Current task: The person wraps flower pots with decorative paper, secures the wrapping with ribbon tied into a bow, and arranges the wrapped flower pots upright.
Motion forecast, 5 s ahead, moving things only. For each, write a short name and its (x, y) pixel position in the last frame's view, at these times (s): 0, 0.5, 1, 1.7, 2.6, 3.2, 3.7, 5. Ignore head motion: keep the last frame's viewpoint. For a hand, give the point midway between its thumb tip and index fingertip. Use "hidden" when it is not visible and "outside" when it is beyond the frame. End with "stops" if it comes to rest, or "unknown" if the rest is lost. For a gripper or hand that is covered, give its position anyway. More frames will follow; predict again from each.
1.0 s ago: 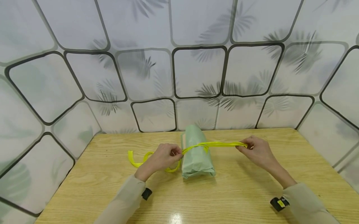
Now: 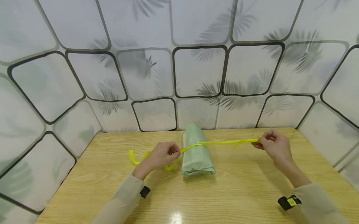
yellow ribbon: (199, 144) (198, 144) (197, 144) (197, 145) (198, 144) (198, 144) (195, 144) (191, 142)
left hand: (180, 154) (179, 155) (181, 144) (183, 137) (186, 136) (186, 138) (189, 140) (182, 141)
right hand: (259, 139) (252, 150) (210, 143) (211, 149) (252, 159) (234, 132) (198, 136) (193, 137)

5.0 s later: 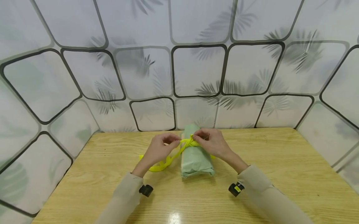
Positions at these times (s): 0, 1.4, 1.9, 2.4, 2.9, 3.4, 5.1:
right hand: (192, 137) (191, 144) (193, 148) (198, 152) (208, 155) (217, 157) (243, 160)

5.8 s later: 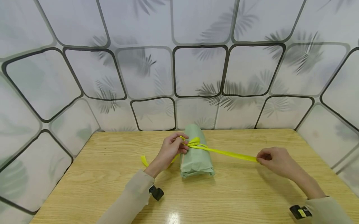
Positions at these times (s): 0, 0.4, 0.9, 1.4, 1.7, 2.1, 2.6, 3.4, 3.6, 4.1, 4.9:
left hand: (185, 139) (189, 140) (192, 142) (192, 138) (194, 138) (192, 139) (193, 141) (186, 140) (183, 139) (185, 137) (179, 140)
right hand: (256, 160) (261, 160) (245, 153) (202, 149) (197, 141) (196, 140) (197, 142) (198, 140) (200, 139) (209, 137) (209, 142)

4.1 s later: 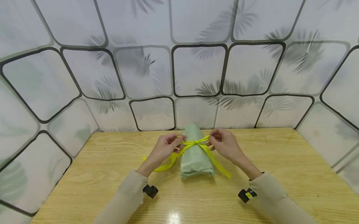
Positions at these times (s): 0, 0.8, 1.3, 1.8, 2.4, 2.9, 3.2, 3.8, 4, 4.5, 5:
left hand: (184, 137) (179, 140) (169, 144) (177, 135) (170, 141) (181, 129) (181, 125) (186, 128) (187, 133) stops
right hand: (209, 137) (209, 142) (212, 144) (210, 140) (213, 140) (205, 135) (203, 130) (205, 133) (208, 138) stops

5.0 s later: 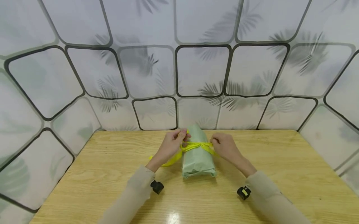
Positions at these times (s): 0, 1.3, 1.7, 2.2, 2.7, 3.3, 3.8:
yellow ribbon: (200, 144) (199, 145) (200, 146) (199, 148) (199, 148) (198, 154) (197, 157)
flower pot wrapped in green paper: (198, 152) (198, 152) (199, 152) (198, 147) (198, 139) (197, 141) (196, 144)
left hand: (188, 135) (188, 152) (189, 149) (190, 146) (190, 140) (188, 145) (188, 149)
right hand: (212, 141) (205, 147) (204, 147) (205, 141) (207, 135) (204, 140) (202, 145)

